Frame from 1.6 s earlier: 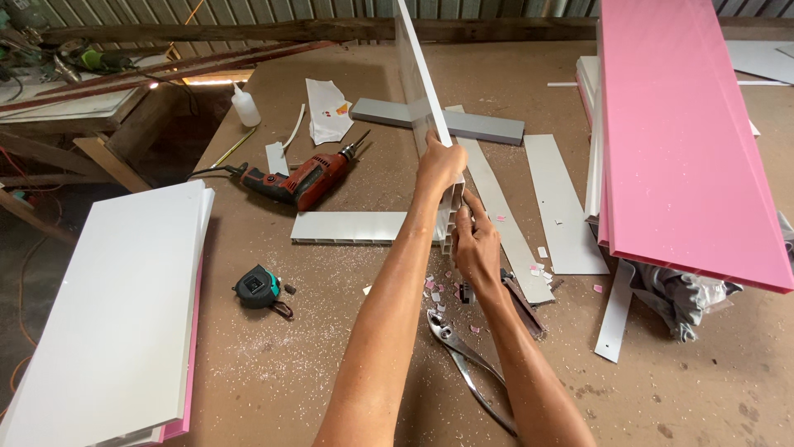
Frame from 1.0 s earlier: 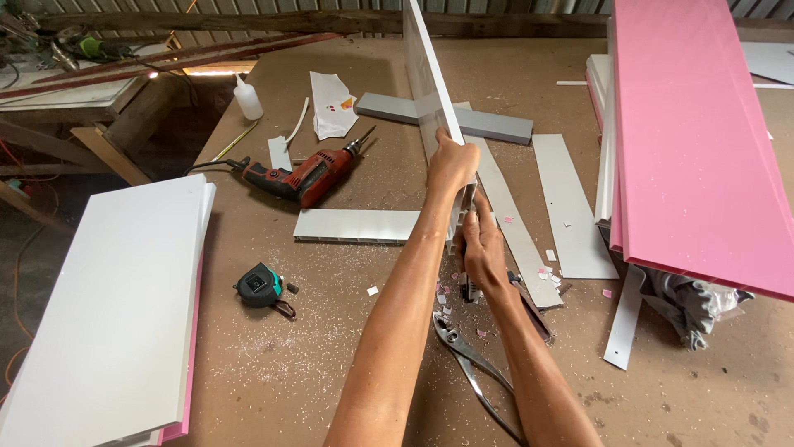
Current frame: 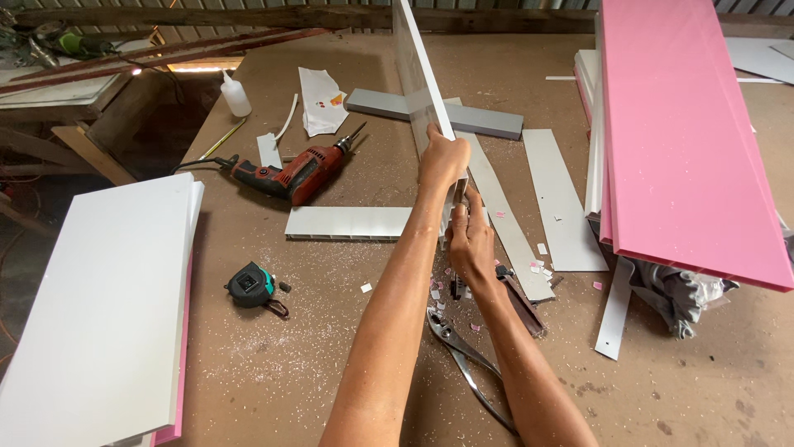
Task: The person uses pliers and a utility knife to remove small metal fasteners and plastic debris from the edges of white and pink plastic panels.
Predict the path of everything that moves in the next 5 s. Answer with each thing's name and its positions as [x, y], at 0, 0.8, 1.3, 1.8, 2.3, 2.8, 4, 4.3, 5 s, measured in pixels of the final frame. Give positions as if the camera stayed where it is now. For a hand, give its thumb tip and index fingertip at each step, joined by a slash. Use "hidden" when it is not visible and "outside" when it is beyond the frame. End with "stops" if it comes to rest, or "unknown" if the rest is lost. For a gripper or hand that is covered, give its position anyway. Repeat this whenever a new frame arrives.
white hollow plastic panel: [423, 102] [434, 109] [432, 112] [435, 150] [456, 145] [421, 119] [437, 121] [435, 116] [435, 113]
silver and black utility knife: [458, 248] [539, 359] [549, 360] [531, 367] stops
metal slip-joint pliers: [464, 358] [464, 358] [464, 358] [464, 358] [464, 358] [464, 358] [491, 309] [483, 292] [478, 284]
left hand: [458, 151]/[434, 128] [472, 157]/[431, 134] [468, 171]/[438, 139] [412, 218]/[400, 185] [431, 239]/[408, 227] [465, 157]/[425, 140] [456, 189]/[446, 162] [475, 202]/[443, 159] [472, 196]/[443, 158]
right hand: [461, 210]/[457, 189] [462, 312]/[468, 287] [462, 311]/[466, 289] [492, 264]/[485, 271] [487, 217]/[499, 200] [425, 204]/[435, 188] [480, 359]/[468, 331] [485, 355]/[462, 291] [475, 331]/[459, 278]

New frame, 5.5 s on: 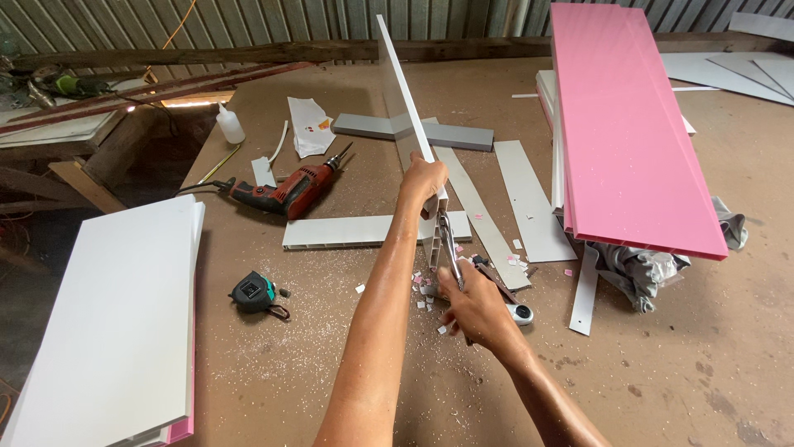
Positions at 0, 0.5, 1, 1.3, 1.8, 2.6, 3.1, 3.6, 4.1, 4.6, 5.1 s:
silver and black utility knife: [506, 312] [506, 312] [506, 312] [506, 312] [506, 312] [485, 304] [488, 288] [448, 259] stops
metal slip-joint pliers: [454, 267] [448, 265] [468, 236] [451, 263] [446, 263] [446, 340] stops
left hand: [448, 192]/[425, 167] [446, 191]/[425, 167] [449, 196]/[422, 165] [453, 196]/[423, 164] [450, 198]/[425, 168] [439, 186]/[430, 171] [451, 180]/[427, 160] [447, 174]/[426, 157] stops
right hand: [443, 274]/[445, 277] [448, 285]/[443, 288] [462, 246]/[467, 282] [447, 283]/[445, 285] [437, 286]/[443, 290] [466, 325]/[484, 298] [491, 276]/[482, 264] [453, 235]/[454, 213] [457, 226]/[453, 211] stops

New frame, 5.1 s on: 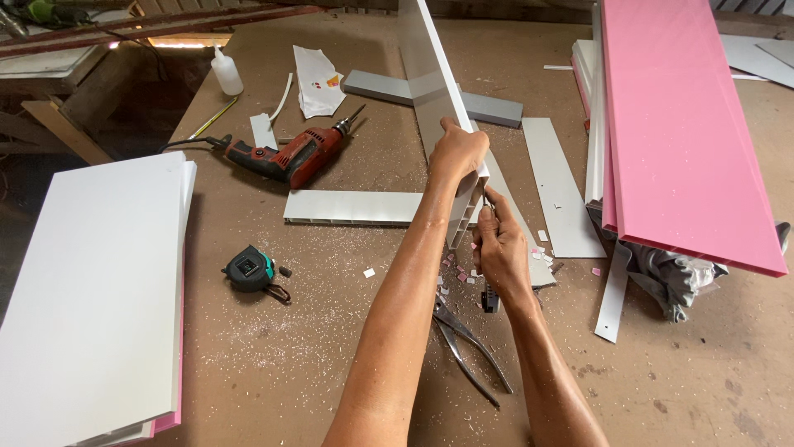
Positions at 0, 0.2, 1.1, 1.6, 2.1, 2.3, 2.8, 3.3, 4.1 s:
white hollow plastic panel: [437, 97] [437, 96] [441, 100] [445, 100] [446, 104] [449, 104] [454, 95] stops
silver and black utility knife: [489, 261] [488, 261] [487, 264] [488, 264] [486, 261] [482, 257] [481, 249] [491, 254] [475, 235]
left hand: [479, 149]/[452, 129] [479, 150]/[453, 129] [479, 148]/[454, 128] [482, 150]/[455, 128] [482, 160]/[454, 131] [483, 165]/[452, 132] [482, 170]/[443, 139] [490, 169]/[450, 141] [480, 166]/[441, 136]
right hand: [487, 213]/[479, 197] [488, 212]/[479, 198] [488, 211]/[481, 195] [489, 216]/[483, 199] [484, 216]/[477, 199] [481, 218]/[474, 199] [479, 218]/[466, 194] [478, 218]/[468, 194] [462, 218]/[464, 191]

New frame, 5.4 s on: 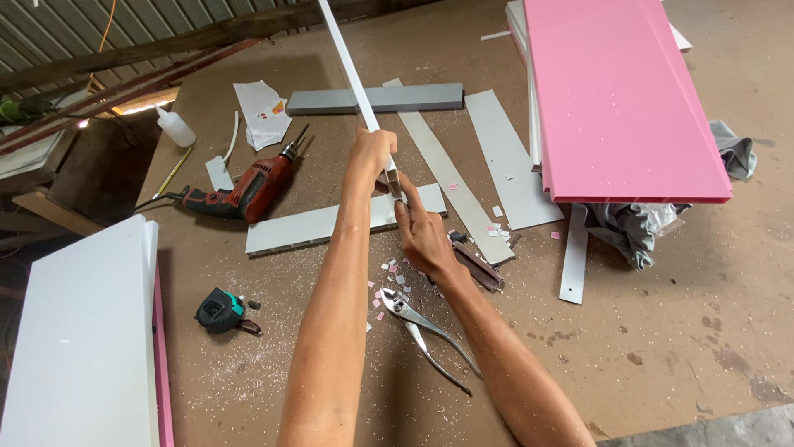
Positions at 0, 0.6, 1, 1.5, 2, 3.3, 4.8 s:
silver and black utility knife: [404, 226] [412, 227] [420, 245] [422, 247] [425, 248] [419, 240] [479, 293]
left hand: [406, 163]/[372, 142] [407, 160]/[376, 134] [404, 157]/[374, 132] [394, 148]/[372, 130] [400, 145]/[379, 131] [398, 142]/[380, 129] [396, 204]/[408, 157]
right hand: [401, 211]/[396, 183] [412, 208]/[407, 186] [412, 205]/[405, 186] [410, 205]/[405, 187] [420, 200]/[414, 189] [415, 200]/[403, 192] [434, 286]/[435, 265]

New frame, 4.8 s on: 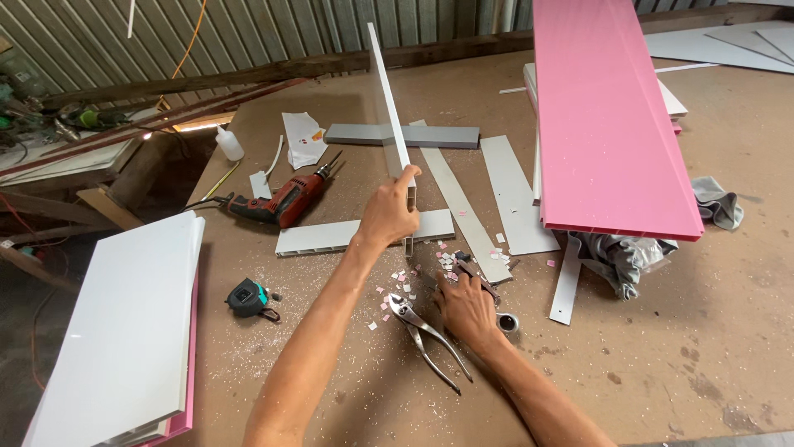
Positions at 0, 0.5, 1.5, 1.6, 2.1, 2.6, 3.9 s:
silver and black utility knife: [478, 309] [473, 306] [473, 305] [472, 305] [475, 308] [434, 288] [408, 262]
left hand: [410, 218]/[424, 180] [404, 206]/[412, 171] [406, 213]/[409, 170] [404, 215]/[408, 171] [399, 183]/[391, 152] [397, 183]/[396, 186] [397, 173]/[390, 176]
right hand: [438, 298]/[440, 281] [436, 300]/[441, 282] [436, 298]/[441, 284] [435, 297]/[442, 283] [443, 288]/[447, 273] [420, 243]/[418, 229] [406, 219]/[402, 208]

